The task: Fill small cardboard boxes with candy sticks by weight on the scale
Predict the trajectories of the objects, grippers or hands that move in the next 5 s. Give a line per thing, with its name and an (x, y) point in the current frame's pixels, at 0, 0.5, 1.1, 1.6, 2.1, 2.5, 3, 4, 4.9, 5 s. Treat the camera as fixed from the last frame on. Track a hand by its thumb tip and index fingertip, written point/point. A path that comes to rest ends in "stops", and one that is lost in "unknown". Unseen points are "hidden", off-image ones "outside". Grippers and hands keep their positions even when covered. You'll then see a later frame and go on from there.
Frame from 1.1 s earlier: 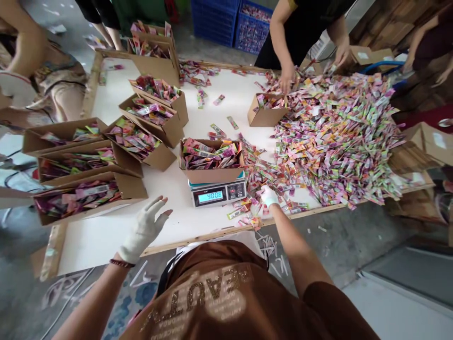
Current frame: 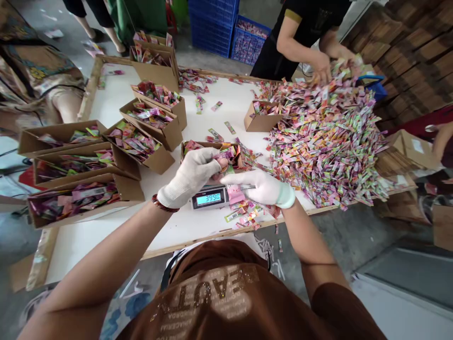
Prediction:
small cardboard box of candy sticks: (211, 159) (212, 161) (120, 246) (103, 214) (83, 178) stops
small cardboard box of candy sticks: (263, 116) (263, 116) (263, 116) (263, 116) (256, 120) (256, 130) (251, 128) (208, 149) (216, 161) (216, 161)
small cardboard box of candy sticks: (138, 146) (138, 146) (138, 146) (138, 146) (138, 146) (152, 147) (167, 106) (174, 109) stops
small cardboard box of candy sticks: (151, 122) (151, 122) (151, 122) (151, 122) (151, 122) (162, 115) (155, 74) (159, 82) stops
small cardboard box of candy sticks: (160, 101) (160, 101) (160, 101) (160, 101) (160, 101) (160, 101) (174, 60) (178, 73) stops
left hand: (231, 162)/(220, 168) (214, 169)/(213, 156) (119, 277)/(143, 258) unknown
right hand: (239, 193)/(220, 184) (268, 189)/(266, 173) (227, 167)/(223, 165) unknown

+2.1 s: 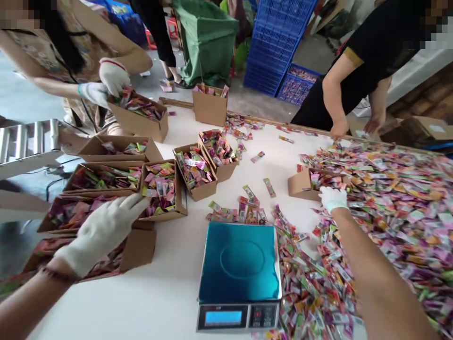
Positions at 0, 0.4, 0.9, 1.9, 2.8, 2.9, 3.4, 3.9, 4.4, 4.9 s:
small cardboard box of candy sticks: (311, 185) (311, 202) (308, 205) outside hidden hidden hidden hidden hidden hidden
small cardboard box of candy sticks: (163, 190) (180, 198) (208, 157) (215, 180) stops
small cardboard box of candy sticks: (195, 171) (201, 167) (206, 128) (207, 158) stops
small cardboard box of candy sticks: (219, 154) (219, 154) (230, 119) (234, 147) stops
left hand: (130, 216)/(148, 206) (192, 174)/(208, 171) (222, 140)/(222, 125) outside/(182, 318) outside outside/(187, 338) outside unknown
right hand: (321, 194)/(321, 194) (307, 209)/(308, 211) (301, 211)/(300, 211) outside/(314, 322) unknown

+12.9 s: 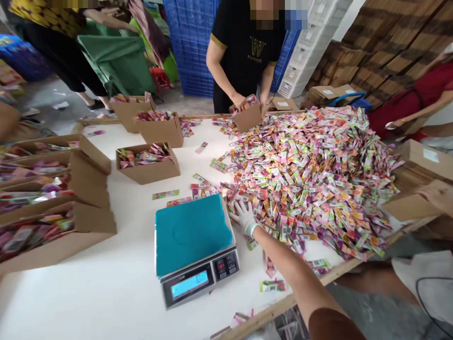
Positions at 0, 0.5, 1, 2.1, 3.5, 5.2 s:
small cardboard box of candy sticks: (248, 115) (248, 115) (224, 170) (175, 267) stops
right hand: (246, 204)/(241, 206) (248, 201)/(251, 193) (222, 176)/(228, 171) unknown

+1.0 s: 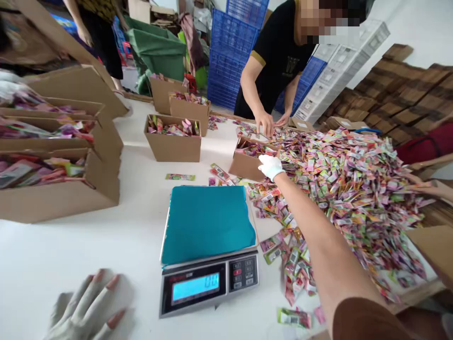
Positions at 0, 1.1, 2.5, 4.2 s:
small cardboard box of candy sticks: (251, 161) (207, 238) stops
left hand: (110, 316)/(113, 280) (119, 317)/(111, 285) unknown

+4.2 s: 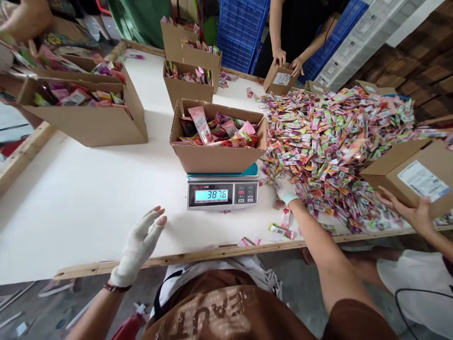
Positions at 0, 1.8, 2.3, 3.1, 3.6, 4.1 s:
small cardboard box of candy sticks: (219, 138) (219, 137) (151, 131) (50, 123) (57, 132) (57, 132)
cardboard box with white shipping label: (414, 179) (414, 179) (358, 167) (227, 137) (236, 140) (236, 140)
left hand: (164, 217)/(164, 211) (252, 153)/(245, 133) unknown

